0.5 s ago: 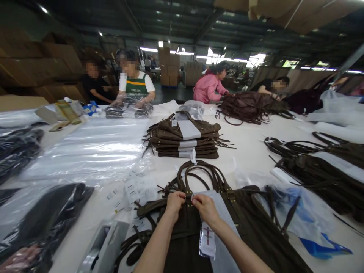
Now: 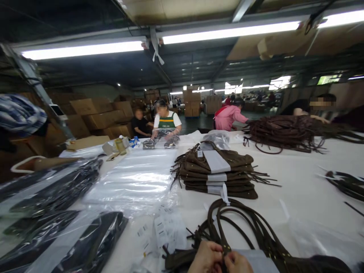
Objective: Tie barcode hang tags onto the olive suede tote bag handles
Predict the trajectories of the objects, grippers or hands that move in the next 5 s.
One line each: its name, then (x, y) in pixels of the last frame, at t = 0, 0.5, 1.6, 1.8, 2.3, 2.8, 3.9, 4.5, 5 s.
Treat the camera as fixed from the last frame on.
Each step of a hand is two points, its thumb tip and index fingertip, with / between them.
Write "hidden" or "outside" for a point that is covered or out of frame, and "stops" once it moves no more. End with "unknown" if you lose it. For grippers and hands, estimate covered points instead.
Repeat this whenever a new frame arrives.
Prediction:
left hand: (227, 257)/(226, 254) (225, 260)/(224, 255) (224, 257)/(223, 254) (218, 255)/(219, 254) (214, 247)/(214, 249) (215, 249)/(214, 251) (218, 254)/(216, 251) (216, 255)/(217, 257) (215, 253)/(218, 264)
right hand: (229, 255)/(225, 265) (230, 255)/(225, 264) (231, 258)/(229, 264) (232, 266)/(228, 265) (232, 267)/(228, 263) (224, 255)/(218, 252) (223, 255)/(220, 257) (222, 256)/(219, 261) unknown

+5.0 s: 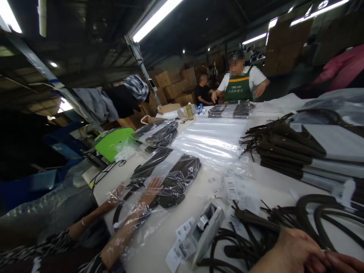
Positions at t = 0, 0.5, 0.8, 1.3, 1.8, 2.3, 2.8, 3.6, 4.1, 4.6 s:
white TOTEM hang tag with string: outside outside outside outside (331, 271) (319, 263) outside outside stops
left hand: (317, 242)/(319, 253) outside (328, 265)/(317, 263) outside outside (335, 272)/outside outside (174, 270)/(170, 252) (174, 262)/(173, 246) (173, 264)/(173, 245)

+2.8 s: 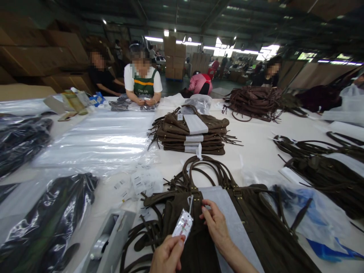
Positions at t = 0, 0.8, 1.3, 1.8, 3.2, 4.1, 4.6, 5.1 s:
white TOTEM hang tag with string: (183, 227) (191, 242) stops
left hand: (183, 238)/(186, 240) outside outside outside outside outside outside outside
right hand: (203, 207)/(201, 202) (197, 227)/(197, 216) (198, 228)/(197, 221) (197, 230)/(196, 222) (195, 235)/(195, 224) (194, 235)/(195, 224) (195, 233)/(195, 223) outside

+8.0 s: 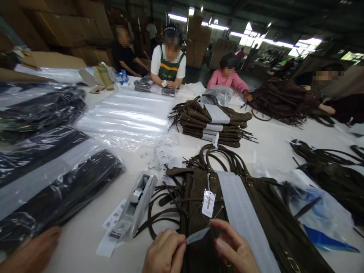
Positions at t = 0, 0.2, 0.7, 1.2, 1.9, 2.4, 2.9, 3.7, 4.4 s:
small barcode label: (198, 236) (214, 240) (232, 246) hidden hidden hidden (232, 188) (232, 198) (229, 190)
left hand: (192, 245)/(194, 247) (205, 243)/(207, 246) (201, 215)/(204, 215) (214, 205)/(217, 206) (206, 172)/(209, 170) (207, 171)/(208, 173) (202, 170)/(202, 172) (202, 170)/(202, 173) (203, 172)/(202, 175)
right hand: (214, 242)/(208, 224) (225, 246)/(220, 240) (242, 252)/(243, 250) (216, 208)/(211, 210) (227, 177)/(223, 180) (221, 176)/(217, 175) (235, 191)/(233, 184) (231, 188)/(231, 184) (231, 193)/(228, 189)

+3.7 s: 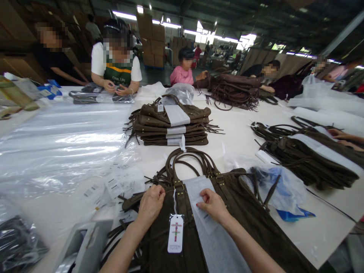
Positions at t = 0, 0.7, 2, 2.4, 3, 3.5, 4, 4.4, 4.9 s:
small barcode label: (204, 215) (197, 208) (186, 191) (186, 191) (184, 191) (182, 192) stops
left hand: (163, 194)/(164, 196) (164, 196)/(164, 199) (185, 201)/(189, 205) (185, 201)/(187, 206) (182, 201)/(186, 202) (179, 201)/(182, 203) (178, 203)/(182, 206) stops
right hand: (200, 203)/(201, 197) (200, 211)/(196, 206) (188, 203)/(187, 203) (188, 200)/(188, 201) (190, 197)/(188, 199) (186, 197)/(185, 201) (183, 199)/(183, 203) (182, 200)/(183, 205) (187, 199)/(185, 200)

